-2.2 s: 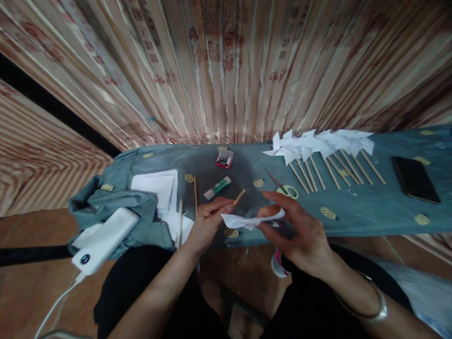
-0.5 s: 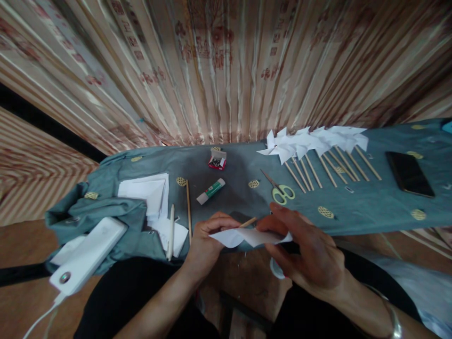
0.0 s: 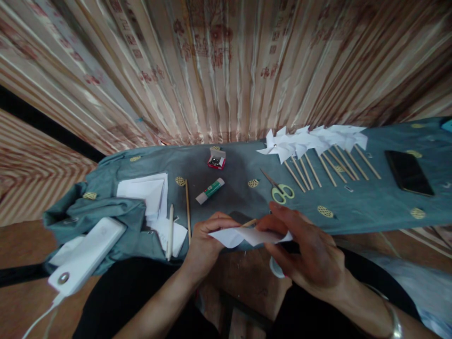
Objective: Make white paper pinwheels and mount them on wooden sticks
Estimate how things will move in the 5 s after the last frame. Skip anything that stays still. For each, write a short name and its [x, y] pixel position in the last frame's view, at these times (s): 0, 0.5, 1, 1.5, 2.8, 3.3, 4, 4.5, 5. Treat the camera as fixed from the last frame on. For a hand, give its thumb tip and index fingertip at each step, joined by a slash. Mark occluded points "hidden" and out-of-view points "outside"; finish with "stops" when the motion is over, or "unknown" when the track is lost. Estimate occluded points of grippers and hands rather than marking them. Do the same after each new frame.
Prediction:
white paper pinwheel: [249, 236] [249, 238] [249, 239] [242, 236] [236, 229] [236, 229] [237, 230] [239, 225] [245, 210]
wooden stick: [239, 228] [239, 229] [238, 229] [229, 221] [232, 229] [233, 230] [234, 230] [233, 231] [225, 250]
left hand: [242, 233]/[241, 229] [243, 234]/[240, 231] [244, 233]/[238, 233] [234, 220]/[235, 223] [236, 230]/[231, 238] [234, 230]/[234, 236] [236, 228]/[235, 239] [239, 230]/[234, 232] [243, 225]/[239, 232]
right hand: [270, 237]/[271, 203] [270, 239]/[271, 205] [271, 240]/[270, 206] [263, 233]/[260, 201] [261, 226]/[259, 190] [263, 226]/[259, 192] [262, 229]/[257, 192] [257, 221]/[255, 187] [252, 212]/[255, 184]

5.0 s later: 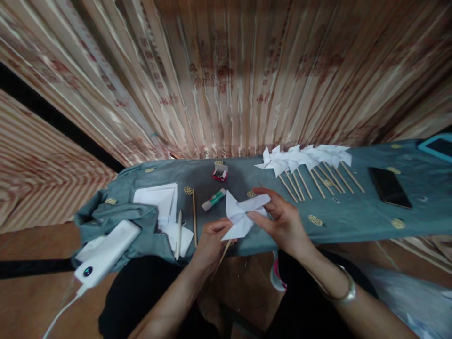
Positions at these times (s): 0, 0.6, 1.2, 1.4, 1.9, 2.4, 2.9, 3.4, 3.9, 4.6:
white paper pinwheel: [244, 213] [239, 240] [235, 245] [234, 244] [235, 243] [235, 242] stops
wooden stick: [227, 245] [228, 288] [227, 294] [228, 291] [228, 289] [229, 287] [228, 282] [228, 281] [227, 278] [227, 282]
left hand: [241, 225]/[239, 232] [244, 262]/[240, 254] [235, 260]/[237, 263] [235, 257]/[238, 260] [236, 256]/[238, 258] [236, 254]/[238, 258] [234, 252]/[237, 261] stops
right hand: [248, 214]/[252, 193] [241, 245]/[242, 226] [238, 245]/[234, 233] [239, 242]/[236, 232] [240, 241]/[234, 231] stops

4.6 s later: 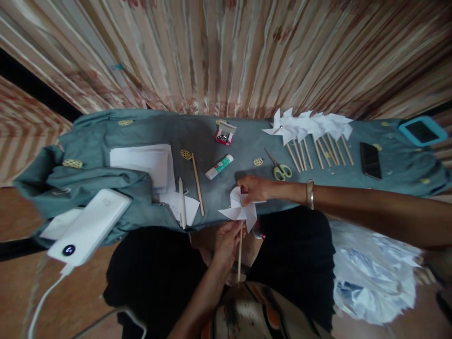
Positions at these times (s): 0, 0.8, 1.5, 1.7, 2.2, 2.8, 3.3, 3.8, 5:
white paper pinwheel: [242, 207] [247, 208] [249, 207] [248, 206] [248, 207] [255, 192] [261, 145] [256, 148] [247, 149]
wooden stick: [240, 246] [245, 250] [247, 246] [249, 245] [251, 245] [254, 242] [251, 187] [248, 188] [243, 186]
left hand: [245, 221]/[245, 224] [252, 235]/[252, 230] [253, 234]/[254, 232] [254, 234]/[257, 235] [257, 235]/[258, 236] [262, 226]/[260, 224] [263, 176]/[256, 176] [258, 176]/[253, 179] [252, 177]/[246, 179]
right hand: [246, 206]/[242, 198] [252, 205]/[250, 199] [252, 205]/[250, 197] [252, 206]/[249, 198] [251, 205]/[252, 198] [273, 165]/[269, 157] [280, 158]/[269, 154] [263, 167]/[259, 163] [255, 165]/[252, 171]

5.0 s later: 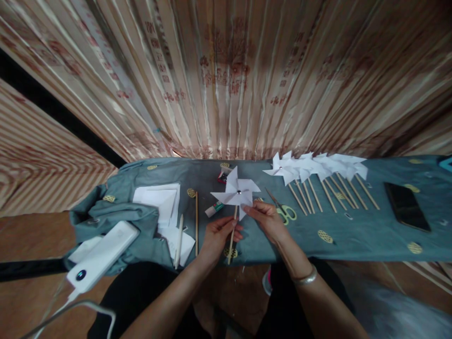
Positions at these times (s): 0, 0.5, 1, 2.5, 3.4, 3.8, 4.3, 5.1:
white paper pinwheel: [239, 192] [242, 193] [242, 184] [246, 188] [247, 189] [245, 187] [245, 187] [249, 190]
right hand: [244, 208]/[244, 213] [238, 212]/[238, 214] [267, 193]/[260, 205] [244, 209]/[246, 215] [265, 196]/[264, 199] [258, 201]/[258, 205] [249, 208]/[244, 213] [264, 196]/[261, 196]

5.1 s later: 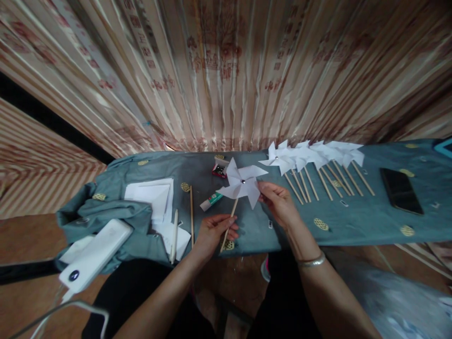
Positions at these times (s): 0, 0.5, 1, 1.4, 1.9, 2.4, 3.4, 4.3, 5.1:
right hand: [259, 187]/[255, 188] [253, 191]/[252, 196] [244, 197]/[242, 204] [269, 182]/[267, 184] [259, 188]/[258, 190] [253, 193]/[254, 197] [241, 201]/[248, 212] [257, 188]/[258, 191] [246, 197]/[249, 201]

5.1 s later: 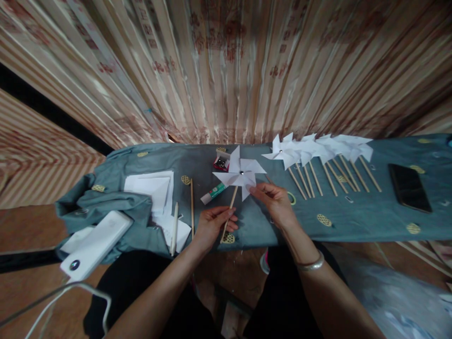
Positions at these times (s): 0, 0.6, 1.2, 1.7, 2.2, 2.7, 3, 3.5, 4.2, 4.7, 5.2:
white paper pinwheel: [241, 173] [242, 173] [243, 173] [236, 173] [248, 185] [250, 184] [251, 182] [245, 175] [238, 167] [252, 178] [252, 180]
wooden stick: [230, 208] [231, 209] [232, 209] [225, 211] [235, 222] [237, 221] [236, 219] [233, 214] [230, 208] [238, 218] [239, 220]
left hand: [238, 210]/[236, 211] [239, 210]/[237, 211] [239, 211]/[238, 212] [232, 215]/[231, 213] [243, 223]/[241, 223] [246, 221]/[243, 223] [245, 221]/[242, 221] [242, 217]/[240, 215] [237, 211]/[235, 207] [245, 224]/[243, 219] [245, 224]/[243, 220]
right hand: [248, 190]/[251, 194] [244, 192]/[253, 202] [239, 195]/[247, 205] [260, 190]/[261, 194] [268, 184]/[266, 186] [268, 185]/[267, 186] [271, 183]/[271, 191] [260, 186]/[260, 191] [257, 192]/[251, 194] [281, 175]/[267, 176] [277, 176]/[268, 183]

